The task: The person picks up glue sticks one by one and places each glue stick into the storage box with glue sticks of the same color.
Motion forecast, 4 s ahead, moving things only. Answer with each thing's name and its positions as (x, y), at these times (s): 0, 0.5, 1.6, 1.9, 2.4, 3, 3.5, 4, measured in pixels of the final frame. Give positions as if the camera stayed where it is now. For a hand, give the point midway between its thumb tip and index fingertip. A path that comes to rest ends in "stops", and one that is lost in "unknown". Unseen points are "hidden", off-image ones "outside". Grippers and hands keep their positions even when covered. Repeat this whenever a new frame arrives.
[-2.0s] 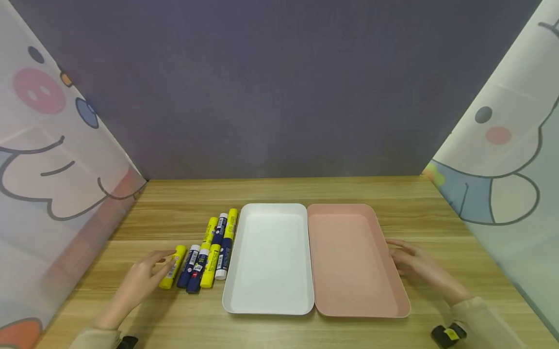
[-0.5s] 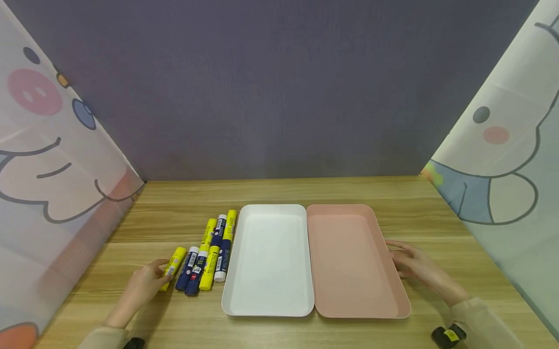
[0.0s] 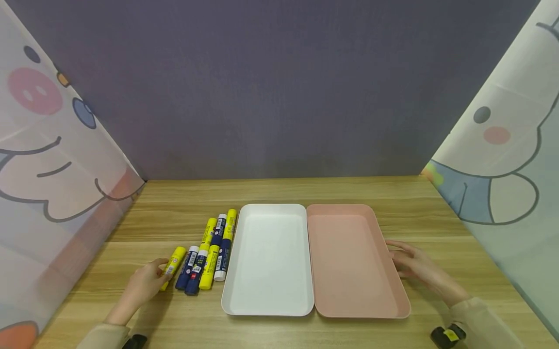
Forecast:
yellow glue stick: (173, 268) (176, 260) (218, 232) (234, 224) (254, 221) (280, 221) (303, 225) (316, 224)
left hand: (160, 274) (163, 266) (210, 239) (225, 231) (248, 224) (277, 224) (302, 228) (316, 227)

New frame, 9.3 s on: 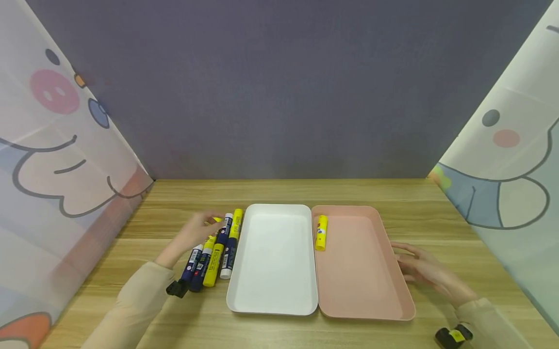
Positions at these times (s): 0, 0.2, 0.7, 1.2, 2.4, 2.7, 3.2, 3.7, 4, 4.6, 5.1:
navy glue stick with white end: (191, 265) (191, 265) (191, 265) (191, 265) (191, 265) (192, 265) (191, 264) (190, 261) (193, 257) (204, 247) (220, 237)
left hand: (219, 224) (212, 229) (200, 241) (190, 250) (188, 258) (188, 259) (187, 258) (186, 253) (188, 250) (201, 239) (217, 230)

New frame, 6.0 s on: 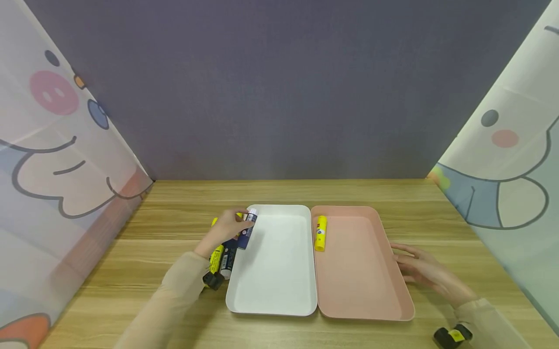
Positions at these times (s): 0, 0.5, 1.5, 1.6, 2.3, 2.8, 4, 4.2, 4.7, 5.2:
navy glue stick with white end: (247, 229) (268, 228) (290, 232) (291, 233) (291, 235) (296, 237) (304, 239) stops
left hand: (247, 221) (270, 220) (293, 226) (293, 227) (292, 229) (292, 229) (283, 222) (281, 220) (263, 219) (239, 222)

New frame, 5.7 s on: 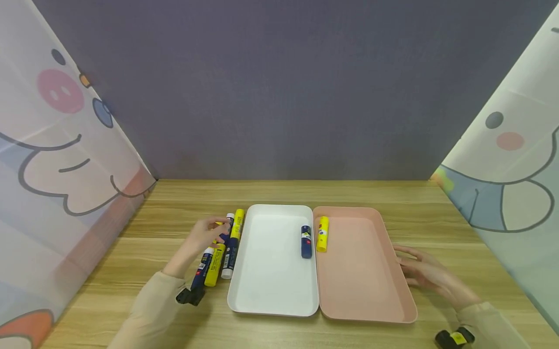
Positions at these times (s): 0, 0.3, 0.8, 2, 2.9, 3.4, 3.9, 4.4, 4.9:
navy glue stick with white end: (202, 270) (202, 270) (202, 270) (202, 269) (202, 270) (200, 268) (200, 265) (204, 259) (216, 248)
left hand: (224, 227) (215, 233) (204, 243) (197, 263) (198, 267) (195, 263) (195, 261) (200, 254) (212, 243)

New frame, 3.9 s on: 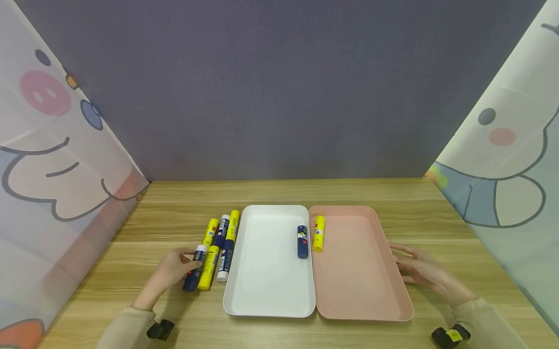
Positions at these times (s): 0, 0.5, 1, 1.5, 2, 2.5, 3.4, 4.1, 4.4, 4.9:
navy glue stick with white end: (195, 269) (199, 262) (211, 251) (225, 242) (238, 237) (253, 232) (275, 230) (281, 236) stops
left hand: (190, 264) (195, 257) (207, 246) (223, 236) (236, 230) (252, 225) (276, 225) (282, 232) stops

